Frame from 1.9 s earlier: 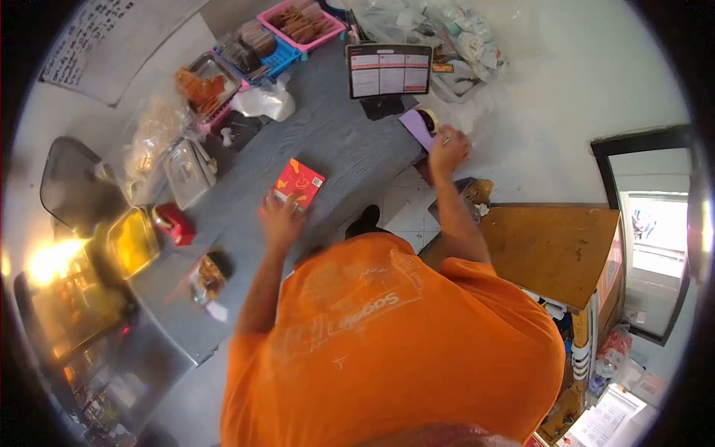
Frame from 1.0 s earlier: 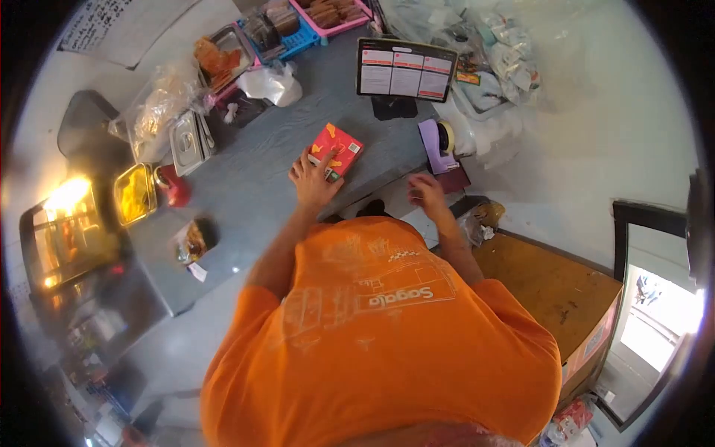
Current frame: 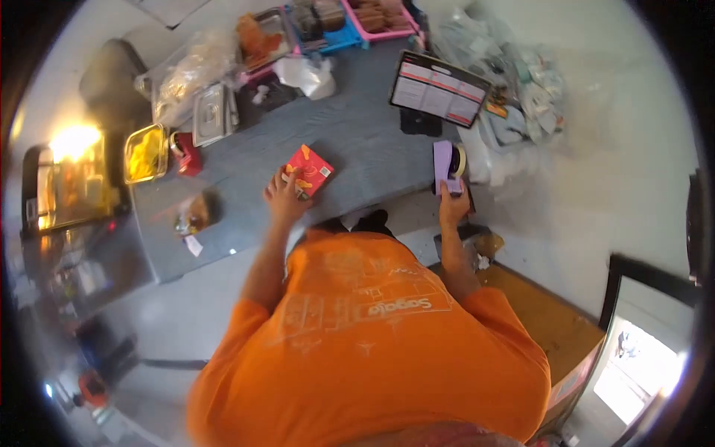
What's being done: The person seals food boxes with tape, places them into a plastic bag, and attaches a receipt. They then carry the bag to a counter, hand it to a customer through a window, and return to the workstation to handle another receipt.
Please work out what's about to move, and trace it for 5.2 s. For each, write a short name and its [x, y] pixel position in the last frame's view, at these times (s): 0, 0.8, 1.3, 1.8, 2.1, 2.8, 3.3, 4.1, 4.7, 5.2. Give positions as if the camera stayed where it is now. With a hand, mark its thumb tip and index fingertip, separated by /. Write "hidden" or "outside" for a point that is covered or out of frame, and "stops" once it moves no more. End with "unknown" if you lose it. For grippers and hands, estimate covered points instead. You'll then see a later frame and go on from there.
red food box: [307, 172] [297, 186] stops
red food box: [195, 212] [193, 218] [195, 214] [202, 215] [201, 217] [194, 216] [193, 214] [198, 212] [182, 220] [218, 205]
left hand: [309, 201]/[299, 170] [185, 227]/[170, 222] [161, 229]/[171, 226] [181, 229]/[182, 222] [182, 231]/[178, 217] [194, 242]/[189, 224] [194, 235]/[186, 221] [195, 234]/[186, 217] [172, 241]/[171, 239] [206, 253]/[199, 251]
right hand: [441, 181]/[458, 178] [202, 214]/[202, 205] [206, 196]/[211, 190] [203, 204]/[211, 195] [201, 210]/[209, 193] [207, 220]/[198, 216] [187, 166]/[188, 168] [204, 224]/[211, 227] [192, 230]/[171, 211] [226, 226]/[192, 203]

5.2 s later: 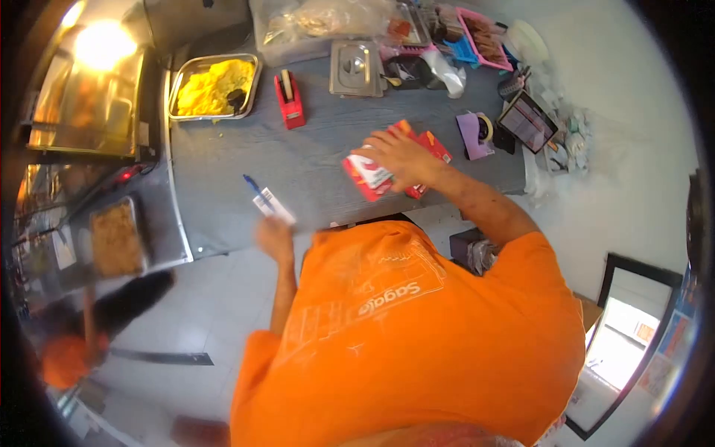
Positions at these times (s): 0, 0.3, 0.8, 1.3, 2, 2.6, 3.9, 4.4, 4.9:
red food box: [380, 163] [430, 162] [450, 161] [442, 161] [435, 161] [407, 157] [409, 156] [411, 158] [376, 157]
white paper receipt: [274, 207] [277, 219] [476, 158] [470, 163] [455, 162] [430, 156] [424, 158] [426, 159] [385, 156]
left hand: [286, 221]/[273, 219] [270, 231]/[256, 240] [426, 168]/[428, 140] [427, 171]/[438, 160] [428, 170]/[435, 158] [426, 174]/[393, 160] [432, 199]/[435, 158] [431, 196]/[425, 153] [395, 147]/[390, 135]
right hand: [394, 189]/[356, 152] [445, 186]/[419, 155] [489, 149]/[485, 149] [488, 159]/[487, 156] [463, 152]/[462, 144] [448, 140]/[434, 138] [432, 179]/[440, 187] [452, 175]/[452, 164] [452, 117]/[448, 116]

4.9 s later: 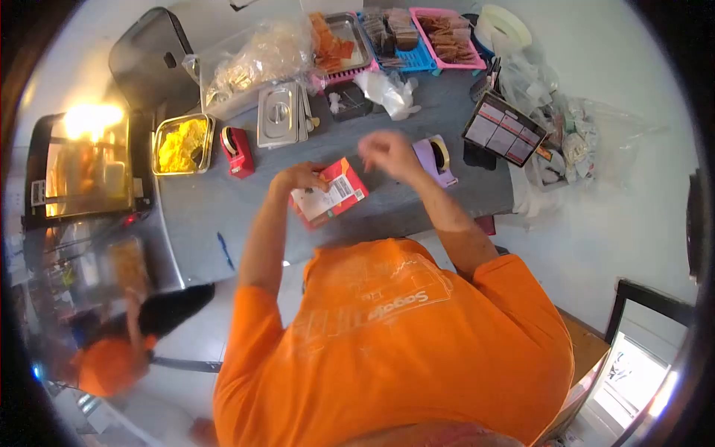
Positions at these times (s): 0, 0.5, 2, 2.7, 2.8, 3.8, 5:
small translucent plastic packet: hidden [389, 58] [329, 146] [313, 182] [315, 184] hidden hidden
left hand: [326, 189]/[329, 174] [309, 184]/[299, 167] [314, 186]/[297, 167] [320, 201]/[318, 200] [321, 199]/[321, 194] [325, 198]/[342, 204] [518, 151]/[512, 129]
right hand: [365, 153]/[363, 151] [402, 49]/[399, 51] [343, 150]/[337, 141] [326, 185]/[316, 164] [323, 192]/[315, 165] [339, 183]/[325, 189] [644, 126]/[643, 118]

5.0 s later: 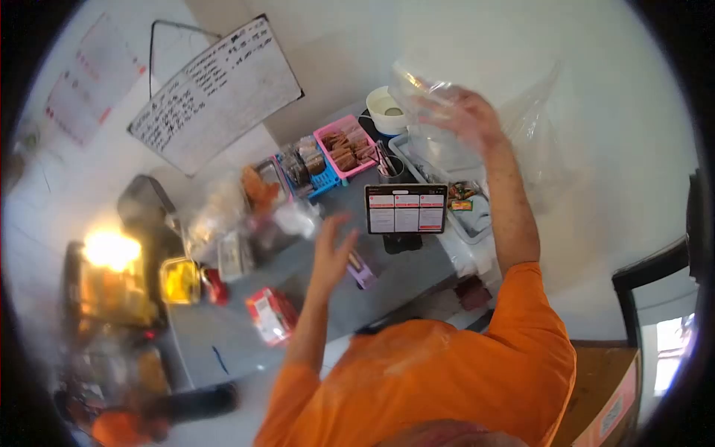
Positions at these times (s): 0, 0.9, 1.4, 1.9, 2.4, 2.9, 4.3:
clear plastic bag: [438, 125] [512, 281] [431, 338] [346, 380] [288, 374] [309, 382] [329, 336]
left hand: [355, 235]/[347, 218] [453, 300]/[463, 303] [365, 340]/[371, 342] [310, 374]/[315, 370] [300, 395]/[300, 387] [311, 385]/[312, 378] [288, 325]/[290, 332]
right hand: [463, 104]/[449, 99] [589, 248]/[585, 245] [523, 313]/[510, 302] [435, 347]/[443, 343] [322, 380]/[318, 378] [316, 378]/[320, 380] [376, 326]/[386, 323]

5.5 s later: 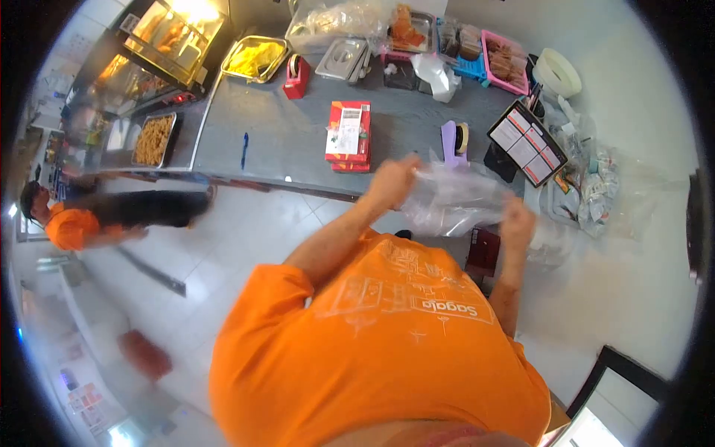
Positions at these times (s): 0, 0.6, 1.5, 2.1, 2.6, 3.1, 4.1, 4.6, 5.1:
red food box: [351, 150] [351, 150] [351, 150] [351, 150] [351, 150] [347, 143] [258, 143] [247, 148] [250, 146]
red food box: [349, 132] [349, 132] [349, 132] [349, 132] [349, 132] [347, 131] [255, 129] [243, 136] [243, 136]
white paper receipt: [345, 132] [345, 132] [345, 132] [345, 132] [345, 132] [348, 133] [251, 129] [240, 135] [240, 137]
clear plastic bag: [456, 199] [401, 199] [259, 236] [248, 164] [262, 137] [267, 134] [250, 153] [245, 156] [256, 143]
left hand: [416, 175]/[411, 169] [342, 198]/[342, 188] [201, 237]/[213, 234] [204, 168]/[213, 169] [225, 138]/[239, 138] [332, 127]/[341, 130] [233, 160]/[237, 161] [222, 163]/[225, 168] [216, 151]/[221, 150]
right hand: [503, 199]/[508, 211] [436, 176]/[438, 160] [296, 228]/[295, 234] [262, 126]/[263, 119] [288, 103]/[293, 94] [362, 116]/[351, 124] [264, 128]/[259, 130] [249, 133]/[251, 138] [267, 109]/[271, 114]

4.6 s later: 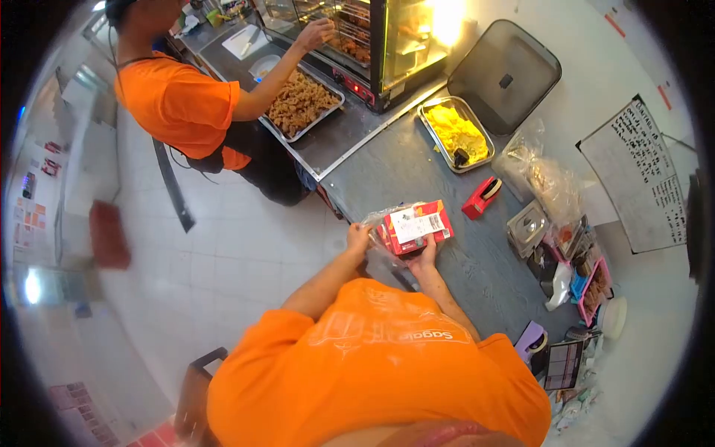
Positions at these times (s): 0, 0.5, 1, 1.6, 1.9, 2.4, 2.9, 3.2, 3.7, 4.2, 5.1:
red food box: [409, 236] [415, 239] [416, 243] [431, 235] [434, 240] [434, 262] [436, 249] [438, 255] [441, 241] [446, 248] hidden
red food box: [418, 226] [418, 228] [416, 233] [418, 240] [418, 246] [438, 252] [461, 258] [467, 264] [468, 256] [471, 262] [465, 235]
white paper receipt: [417, 225] [416, 227] [415, 232] [420, 238] [418, 242] [438, 249] [464, 254] [471, 260] [471, 252] [475, 261] [467, 231]
clear plastic bag: [393, 232] [414, 232] [425, 232] [426, 235] [429, 241] [444, 244] [457, 246] [461, 251] [462, 245] [460, 251] [475, 239]
left hand: [370, 222]/[367, 226] [387, 220]/[388, 219] [387, 211]/[380, 204] [397, 184]/[405, 186] [403, 186]/[404, 182] [423, 224]/[436, 243] [421, 214]/[436, 236] [439, 224]/[447, 246] [425, 217]/[437, 228] [421, 240]/[434, 231] [450, 219]/[456, 208]
right hand: [426, 232]/[416, 226] [448, 213]/[447, 221] [468, 208]/[472, 216] [485, 222]/[490, 209] [492, 235]/[498, 225] [457, 250]/[462, 242] [480, 252]/[467, 255] [485, 254]/[472, 254] [491, 252]/[479, 254] [497, 259]/[482, 260] [511, 263]/[498, 264]

